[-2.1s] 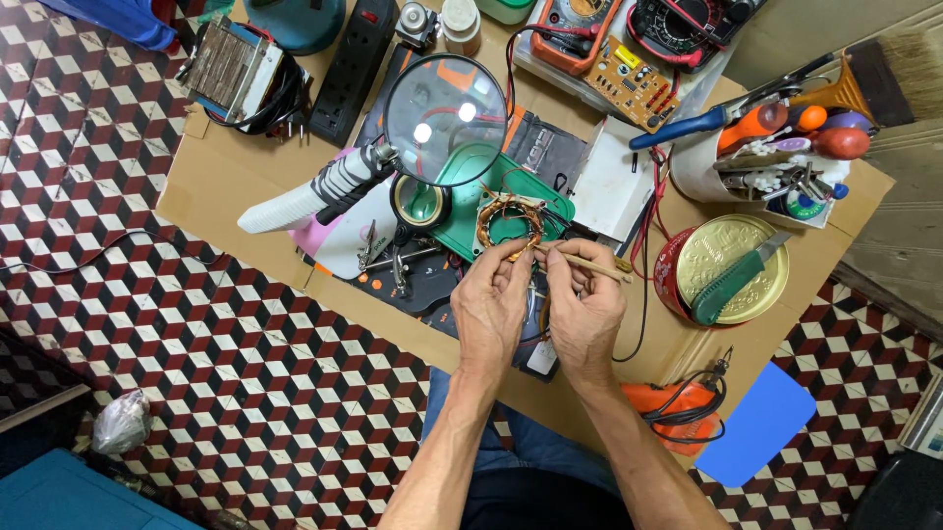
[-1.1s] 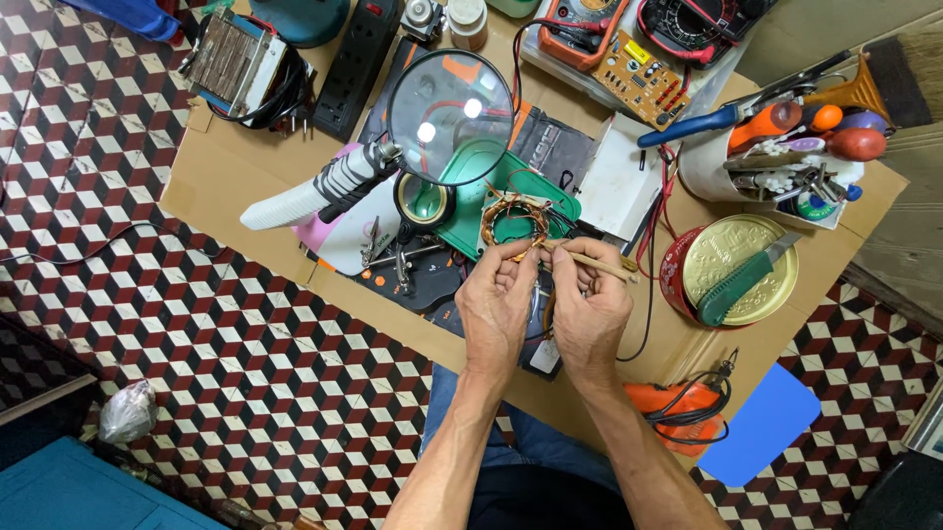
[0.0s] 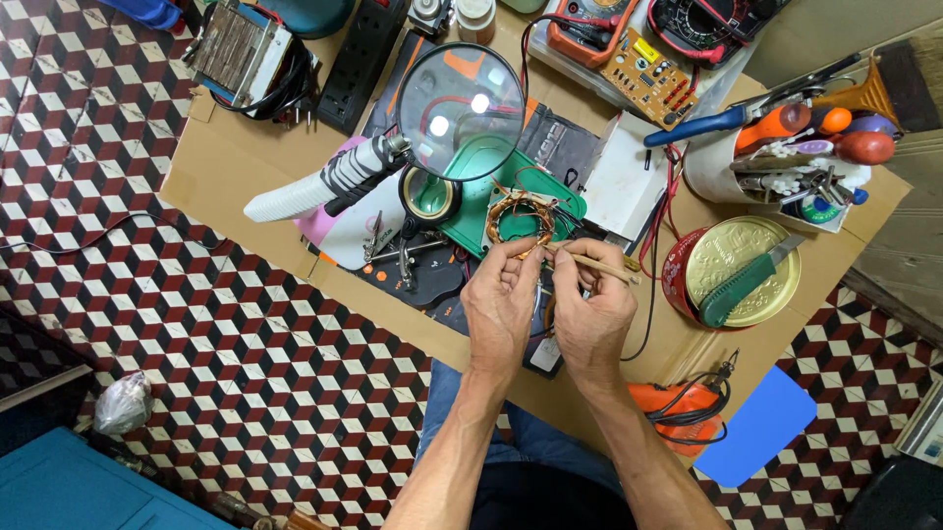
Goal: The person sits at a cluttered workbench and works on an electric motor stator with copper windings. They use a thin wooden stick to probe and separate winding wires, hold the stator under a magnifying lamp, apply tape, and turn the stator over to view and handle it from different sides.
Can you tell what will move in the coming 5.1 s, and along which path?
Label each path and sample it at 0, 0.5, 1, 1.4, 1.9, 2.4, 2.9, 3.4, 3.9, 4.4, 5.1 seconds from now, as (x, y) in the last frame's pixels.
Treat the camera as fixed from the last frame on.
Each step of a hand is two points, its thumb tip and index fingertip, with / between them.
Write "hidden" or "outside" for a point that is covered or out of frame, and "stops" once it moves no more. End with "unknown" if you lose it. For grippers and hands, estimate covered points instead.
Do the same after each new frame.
motor stator with copper windings: (520, 221) (521, 222) (521, 222) (521, 222) (523, 222) (525, 224) (523, 225) (525, 227) (526, 227) (529, 227) (510, 204)
thin wooden stick: (597, 264) (597, 263) (597, 262) (597, 261) (598, 263) (605, 265) (603, 265) (605, 266) (605, 267) (605, 269) (596, 320)
left hand: (539, 254)/(534, 241) (539, 253)/(535, 242) (539, 253)/(536, 242) (540, 254)/(537, 242) (539, 255)/(533, 244) (542, 256)/(538, 243) (542, 254)/(537, 242) (543, 257)/(538, 244) (545, 258)/(540, 245) (547, 260)/(541, 247) (392, 298)/(398, 297)
right hand: (561, 255)/(570, 250) (561, 255)/(569, 249) (562, 254)/(570, 249) (562, 254)/(570, 248) (562, 256)/(570, 250) (567, 255)/(574, 251) (567, 256)/(575, 250) (567, 257)/(575, 251) (569, 258)/(577, 253) (572, 261)/(579, 254) (573, 338)/(555, 329)

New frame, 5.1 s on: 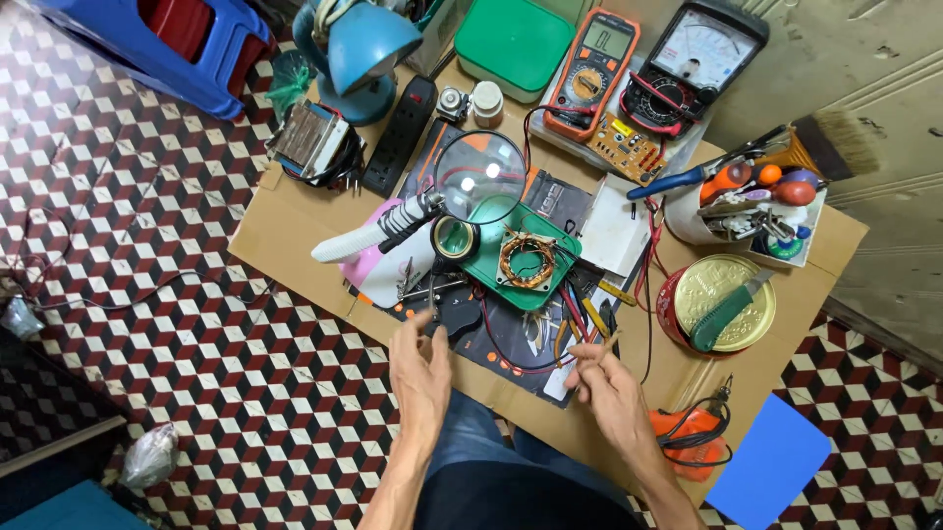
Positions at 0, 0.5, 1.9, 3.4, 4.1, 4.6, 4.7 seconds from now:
motor stator with copper windings: (526, 261) (526, 261) (542, 255) (534, 283) (480, 265) (473, 260) (472, 260)
thin wooden stick: (607, 346) (572, 402) hidden hidden hidden hidden hidden
small black magnifier with clip stand: (452, 240) (450, 225) (623, 302) (564, 271) (471, 249) (448, 247) (448, 248)
left hand: (441, 329)/(445, 330) (459, 258)/(448, 248) (526, 283)/(527, 200) (553, 316)/(531, 243) (497, 294)/(473, 223) (487, 288)/(456, 222) (485, 283)/(456, 218)
right hand: (589, 362)/(573, 356) (546, 367)/(525, 371) (602, 364)/(588, 352) (541, 347)/(560, 338) (482, 326)/(503, 316) (469, 324)/(494, 312) (468, 323)/(491, 312)

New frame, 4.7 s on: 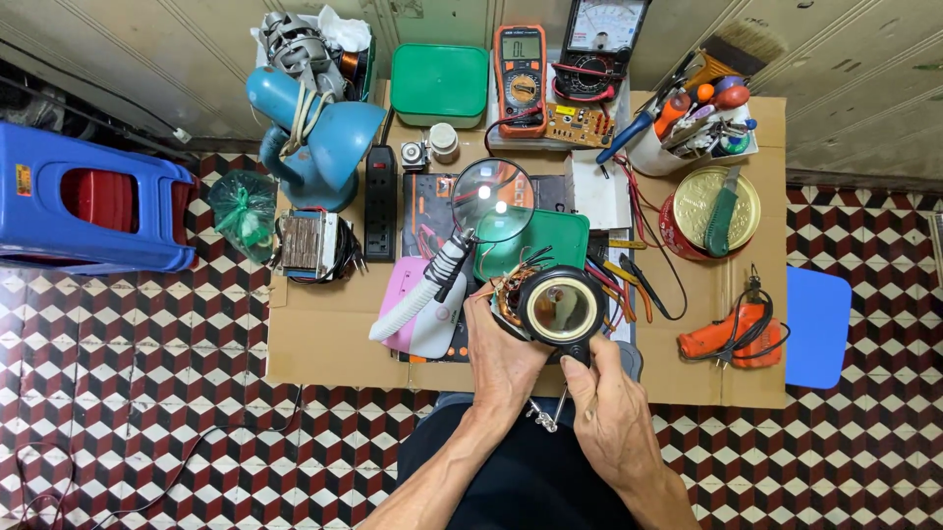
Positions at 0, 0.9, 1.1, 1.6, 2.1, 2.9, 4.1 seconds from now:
motor stator with copper windings: (525, 303) (522, 298) (523, 296) (526, 295) (534, 289) (483, 233) (492, 233)
thin wooden stick: hidden hidden hidden (588, 400) (654, 388) (630, 286) hidden
small black magnifier with clip stand: (563, 312) (557, 310) (558, 308) (558, 306) (634, 295) (589, 215) (534, 207)
left hand: (567, 320)/(508, 277) (564, 317)/(505, 276) (564, 316)/(507, 274) (568, 316)/(511, 274) (565, 306)/(513, 273) (513, 233)/(473, 220) (519, 244)/(491, 227)
right hand: (571, 362)/(582, 342) (567, 359)/(579, 333) (567, 358)/(581, 328) (569, 355)/(581, 322) (628, 346)/(631, 339) (598, 253)/(591, 260) (548, 245)/(558, 241)

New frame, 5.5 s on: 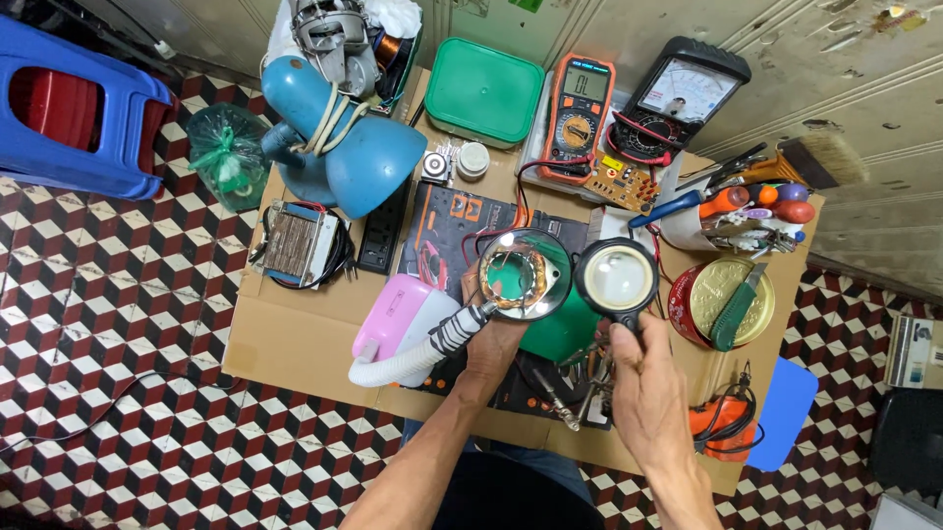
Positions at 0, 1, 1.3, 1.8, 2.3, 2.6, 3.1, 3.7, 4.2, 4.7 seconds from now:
small black magnifier with clip stand: (617, 281) (550, 278) (549, 278) (552, 279) (541, 267) (537, 267) (536, 266) (536, 278) stops
left hand: (538, 296)/(499, 260) (540, 301)/(513, 266) (542, 303)/(516, 266) (535, 302)/(525, 271) (542, 294)/(513, 263) (544, 296)/(510, 263) (539, 297)/(499, 257) (545, 307)/(496, 264) (544, 310)/(507, 269) (529, 306)/(528, 275)
right hand: (611, 334)/(614, 322) (569, 327)/(578, 308) (564, 330)/(576, 309) (566, 324)/(577, 307) (556, 313)/(564, 296) (557, 317)/(566, 299) (559, 318)/(563, 294) (559, 324)/(570, 307) (556, 331)/(568, 315) (558, 326)/(573, 314)

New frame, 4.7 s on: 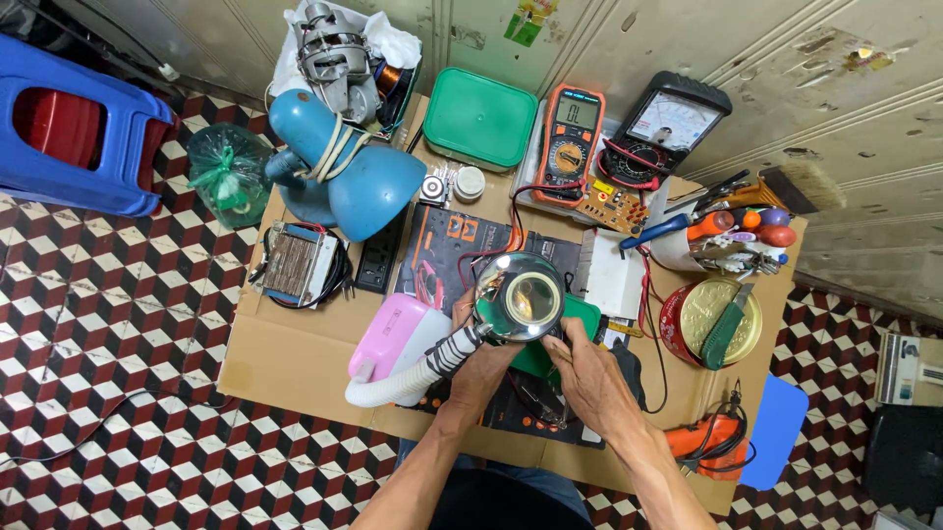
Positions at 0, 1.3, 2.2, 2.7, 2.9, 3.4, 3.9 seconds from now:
motor stator with copper windings: (511, 300) (531, 313) (512, 306) (502, 303) (492, 303) (525, 296) (509, 307)
thin wooden stick: hidden (770, 460) hidden hidden (820, 314) (834, 317) (848, 321)
small black magnifier with clip stand: (532, 300) (875, 448) (906, 302) (893, 301) (893, 302) (918, 293) (917, 299)
left hand: (521, 325)/(520, 294) (554, 334)/(528, 304) unknown
right hand: (549, 344)/(564, 332) (820, 458)/(789, 456) (871, 317)/(840, 312) (842, 316)/(818, 313) (813, 319)/(801, 322) (824, 356)/(798, 350) (845, 330)/(873, 333)

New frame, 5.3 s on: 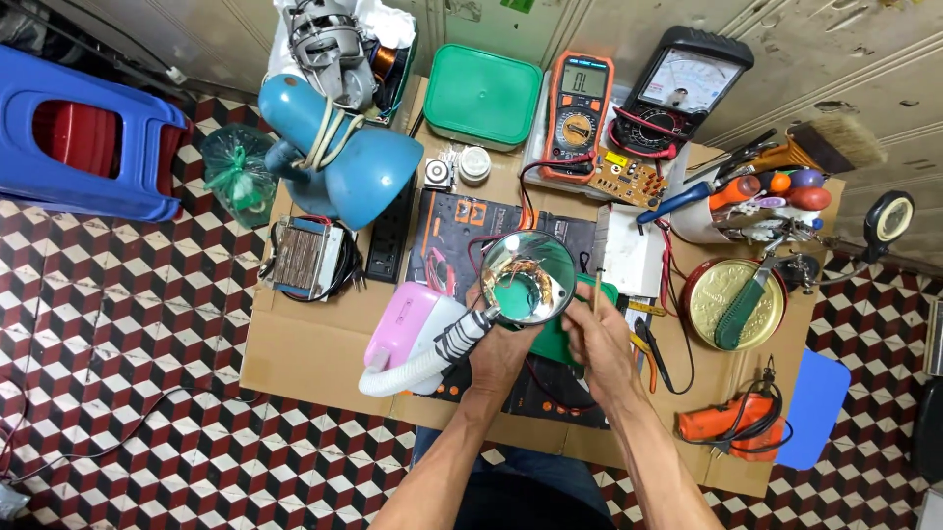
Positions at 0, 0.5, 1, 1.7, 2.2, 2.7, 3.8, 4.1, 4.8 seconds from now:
thin wooden stick: (597, 291) (581, 287) (575, 283) (570, 284) (567, 287) (565, 287) (567, 284) stops
left hand: (550, 311)/(517, 282) (552, 308)/(496, 273) (544, 308)/(500, 278) (541, 297)/(500, 276) (538, 295)/(499, 273) (540, 294)/(503, 274) (544, 299)/(507, 271) (558, 294)/(514, 268) (547, 296)/(510, 267)
right hand: (569, 300)/(564, 288) (555, 294)/(550, 277) (552, 284)/(551, 272) (547, 285)/(541, 273) (546, 284)/(542, 269) (544, 288)/(539, 271) (548, 284)/(541, 272) (550, 283)/(542, 274) (554, 282)/(545, 279)

